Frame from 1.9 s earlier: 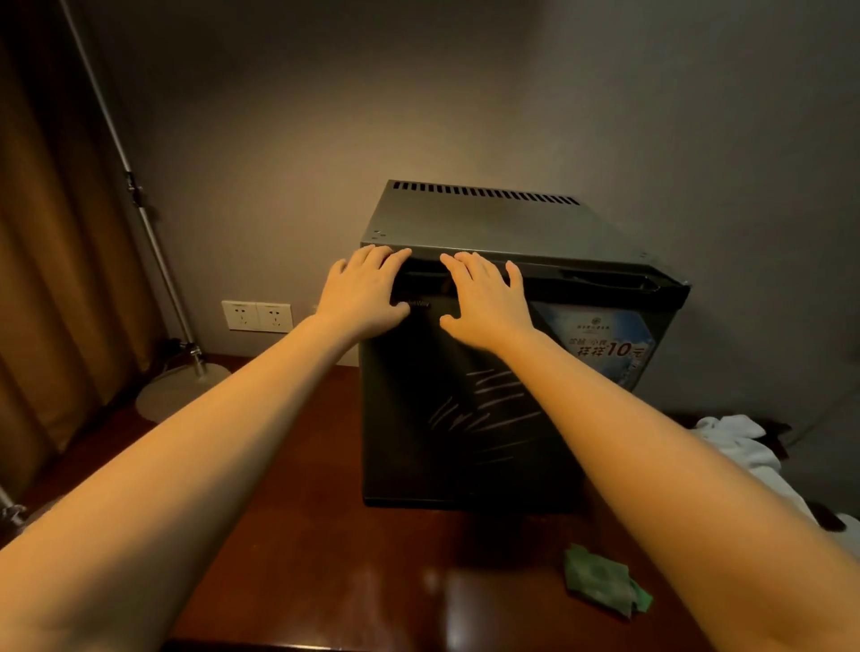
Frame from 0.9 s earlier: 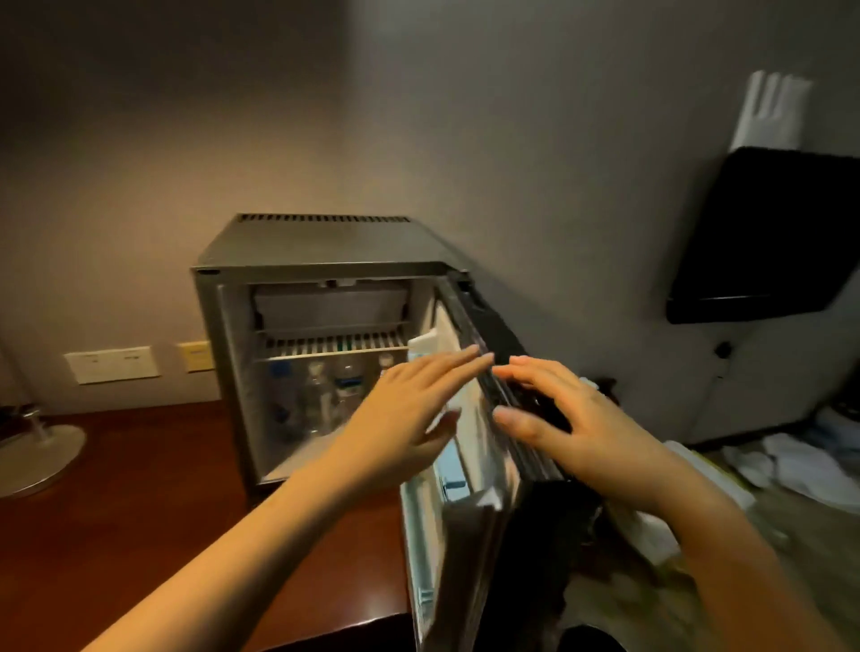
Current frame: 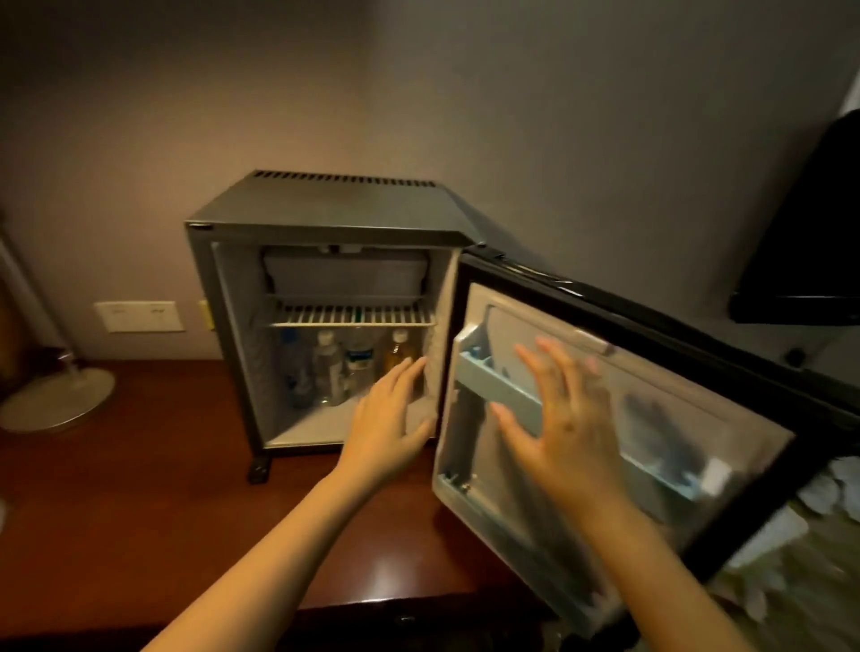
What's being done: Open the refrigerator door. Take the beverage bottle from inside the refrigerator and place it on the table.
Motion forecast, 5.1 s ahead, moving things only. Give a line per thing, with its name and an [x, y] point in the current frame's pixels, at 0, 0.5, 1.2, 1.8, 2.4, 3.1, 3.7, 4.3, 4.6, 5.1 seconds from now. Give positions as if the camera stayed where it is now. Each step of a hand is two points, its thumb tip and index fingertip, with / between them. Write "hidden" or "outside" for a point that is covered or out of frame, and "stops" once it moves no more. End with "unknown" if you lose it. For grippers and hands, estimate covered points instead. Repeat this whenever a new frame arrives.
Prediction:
blue-capped water bottle: [294, 367] [294, 367] [299, 369] [285, 432] [109, 508] [54, 517] [44, 520] stops
white-capped clear bottle: [329, 368] [329, 368] [330, 364] [316, 417] [151, 480] [93, 470] stops
left hand: [441, 410]/[427, 353] [310, 411]/[279, 385] [318, 385]/[292, 375] [300, 450]/[281, 426] [138, 521]/[95, 502] [74, 517]/[9, 506] [183, 516]/[129, 497] [359, 405]/[335, 368] [371, 375]/[358, 348] [369, 381]/[356, 357]
right hand: [496, 403]/[515, 340] [319, 419]/[345, 382] [316, 385]/[347, 369] [306, 448]/[332, 423] [148, 511]/[176, 469] [88, 503]/[120, 460] [206, 482]/[245, 437] [371, 403]/[412, 384] [379, 371]/[419, 361] [377, 379]/[409, 368]

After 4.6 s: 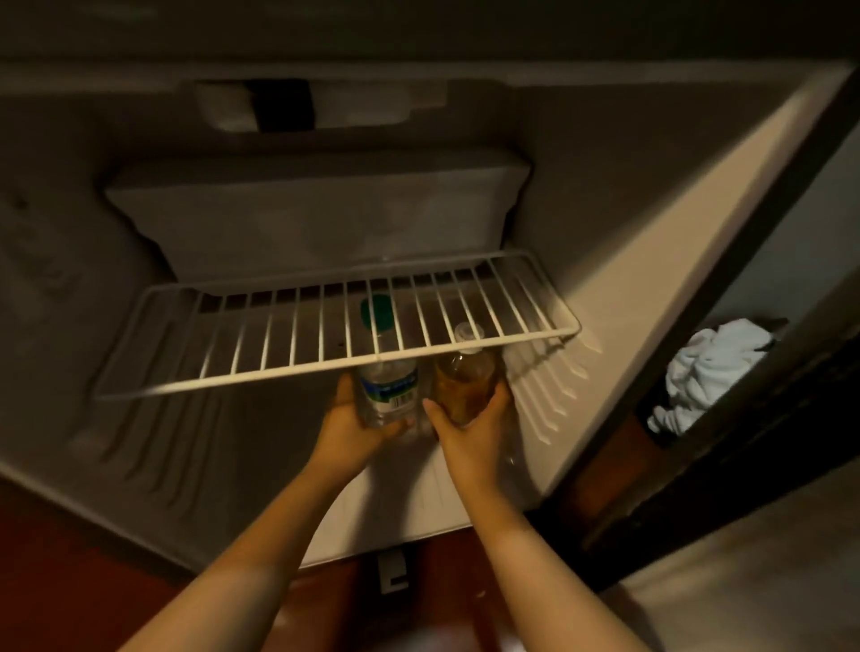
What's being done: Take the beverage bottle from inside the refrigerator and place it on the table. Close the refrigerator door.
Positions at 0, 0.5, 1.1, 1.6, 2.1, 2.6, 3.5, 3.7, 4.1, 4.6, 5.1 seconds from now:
black mini fridge door: [766, 551] [766, 551] [766, 551] hidden hidden hidden outside outside outside outside [399, 445]
green-capped water bottle: [388, 376] [378, 402] outside hidden hidden hidden hidden hidden hidden hidden hidden
amber tea bottle: [466, 380] [458, 404] outside outside outside outside stops
left hand: [412, 419]/[376, 361] [412, 439]/[377, 387] outside outside outside outside unknown
right hand: [424, 403]/[493, 370] [424, 422]/[478, 389] outside/[323, 611] outside outside outside unknown

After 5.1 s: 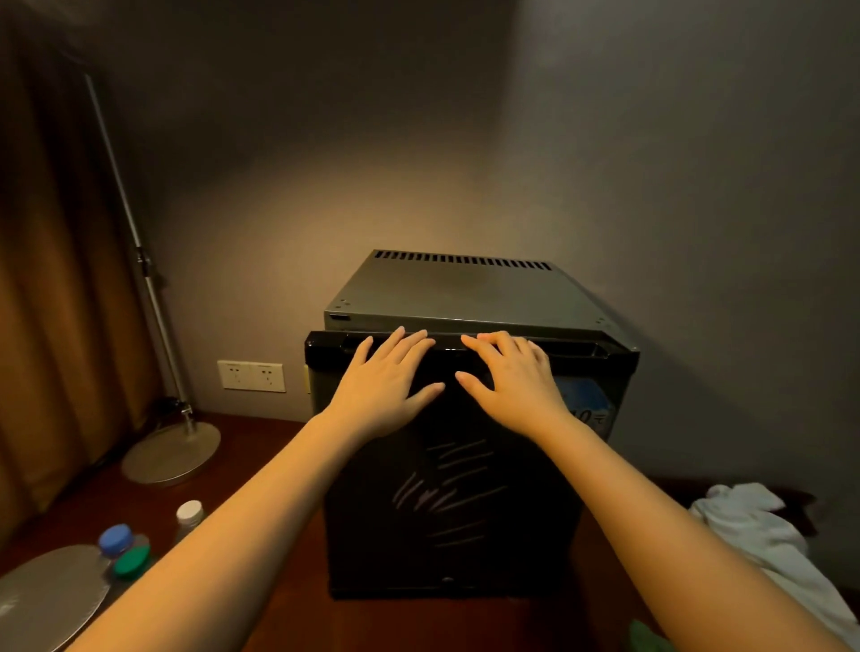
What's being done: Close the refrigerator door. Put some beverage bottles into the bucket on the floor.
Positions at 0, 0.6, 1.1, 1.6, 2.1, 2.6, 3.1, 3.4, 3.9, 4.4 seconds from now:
black mini fridge door: [464, 464] [468, 453] [463, 445] stops
green-capped water bottle: [132, 570] [132, 570] [132, 570] [132, 570] [140, 572] [338, 581] outside outside outside hidden
amber tea bottle: [199, 577] [199, 577] [199, 577] [199, 577] [211, 565] [388, 578] outside outside outside outside
left hand: [443, 381]/[434, 332] [442, 381]/[434, 325] [305, 511]/[280, 448] [170, 650]/[91, 625] [213, 611]/[157, 580] [372, 621]/[338, 572] outside outside outside outside
right hand: [459, 369]/[463, 329] [454, 368]/[465, 323] [308, 503]/[331, 434] [205, 619]/[255, 529] [203, 612]/[230, 544] [374, 621]/[393, 545] outside outside outside outside

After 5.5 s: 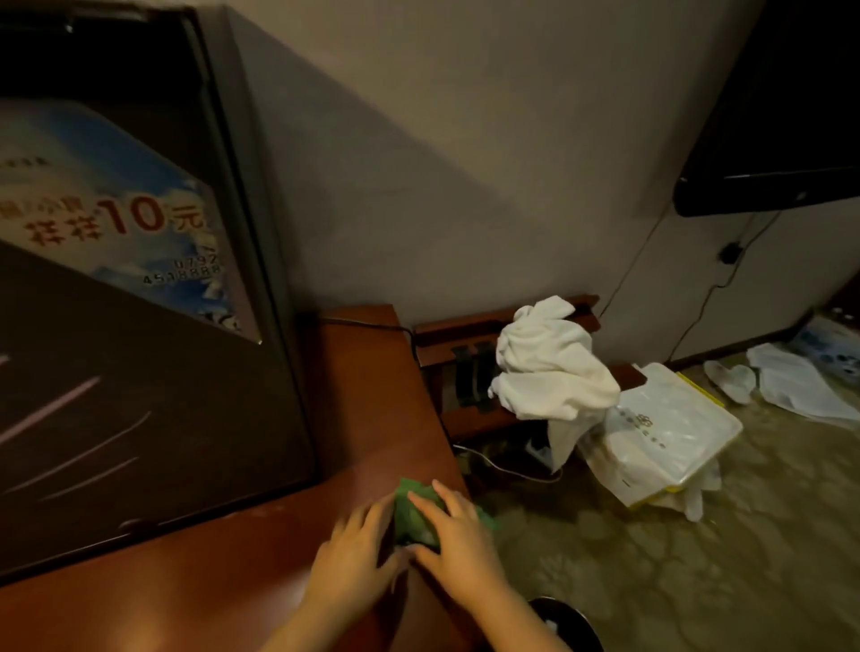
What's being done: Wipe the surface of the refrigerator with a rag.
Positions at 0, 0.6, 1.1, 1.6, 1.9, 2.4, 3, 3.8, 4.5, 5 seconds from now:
green rag: [427, 514] [401, 518] [82, 347] outside outside outside [64, 449] [75, 502] [175, 431] [130, 475]
left hand: [409, 541]/[396, 483] [331, 528]/[318, 455] outside outside outside outside outside outside outside outside
right hand: [411, 538]/[410, 485] [392, 520]/[388, 494] [39, 353]/[61, 304] outside outside outside [63, 452]/[70, 417] [72, 512]/[85, 497] [176, 432]/[201, 423] [143, 471]/[154, 470]

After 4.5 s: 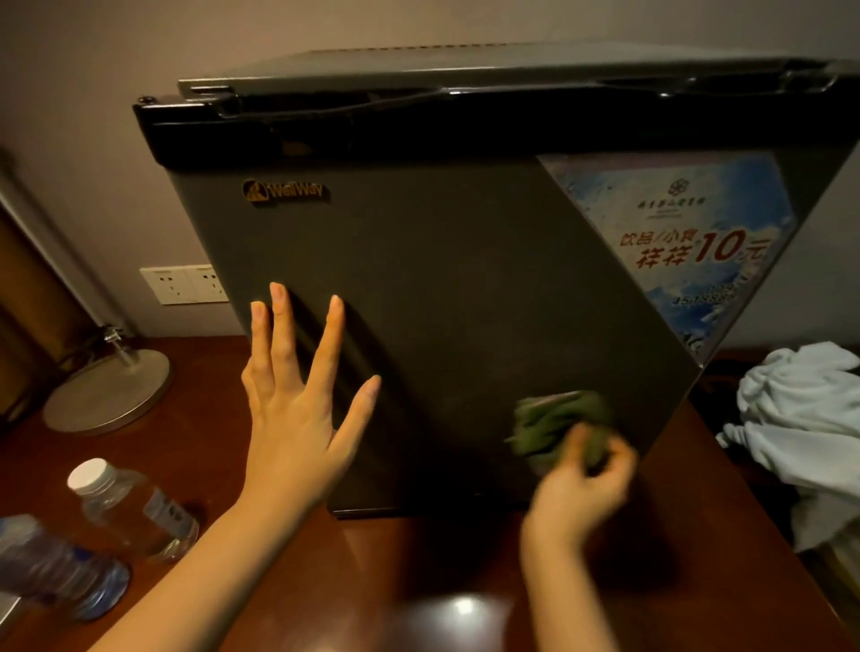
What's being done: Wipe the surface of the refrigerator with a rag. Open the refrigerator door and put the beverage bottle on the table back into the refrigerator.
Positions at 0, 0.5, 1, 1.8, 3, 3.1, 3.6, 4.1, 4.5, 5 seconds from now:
black mini fridge door: [494, 307] [494, 307] [494, 307] [494, 307] [494, 307] [494, 307] [494, 307] [494, 307] [494, 307] [502, 344]
green rag: [560, 428] [512, 457] [494, 435] [444, 456] [518, 485] [547, 499] [773, 626] [799, 645] stops
left hand: [375, 374]/[333, 296] [377, 381]/[333, 298] [372, 385]/[337, 303] [344, 388]/[325, 305] [429, 438]/[392, 369] [481, 487]/[466, 408] outside/[748, 581] [745, 591]/[733, 519] [581, 352]/[559, 283] [270, 162]/[255, 75]
right hand: [574, 430]/[590, 426] [529, 456]/[535, 457] [512, 440]/[519, 440] [461, 451]/[469, 452] [528, 513]/[501, 491] [556, 526]/[533, 491] [782, 618]/[760, 569] [784, 582]/[778, 517] [595, 352]/[571, 282] [306, 164]/[302, 66]

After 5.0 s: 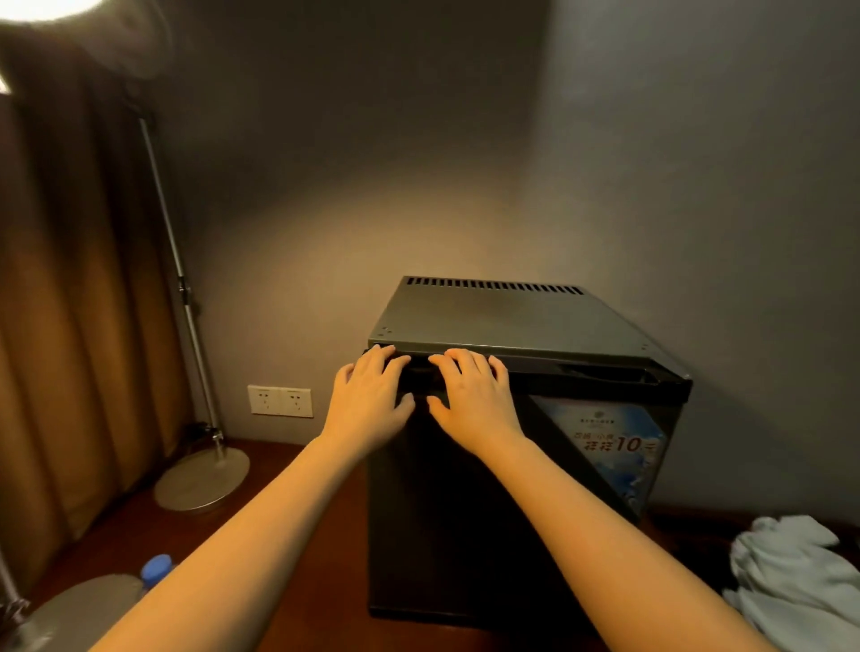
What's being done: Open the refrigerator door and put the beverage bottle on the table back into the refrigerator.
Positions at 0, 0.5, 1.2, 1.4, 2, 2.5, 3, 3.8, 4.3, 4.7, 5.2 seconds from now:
black mini fridge door: [511, 484] [516, 494] [573, 626] [664, 651] [750, 616] outside stops
blue-capped water bottle: [159, 575] [159, 575] [159, 575] [159, 575] [159, 575] [159, 575] [159, 575] [198, 599] [376, 565] [450, 506] [440, 476]
white-capped clear bottle: [238, 580] [238, 580] [238, 580] [238, 580] [238, 580] [238, 580] [238, 580] [243, 580] [412, 578] [484, 509] [468, 481]
left hand: [411, 387]/[408, 347] [412, 396]/[408, 368] [628, 586]/[683, 521] outside outside outside/[422, 564] outside/[107, 608] [215, 613]/[200, 579] [391, 587]/[379, 548] [464, 524]/[451, 495] [453, 484]/[444, 481]
right hand: [428, 391]/[430, 349] [421, 402]/[431, 366] outside/[740, 605] outside outside outside/[500, 554] [223, 630]/[271, 540] [220, 603]/[241, 564] [390, 599]/[407, 557] [465, 519]/[481, 493] [456, 489]/[466, 475]

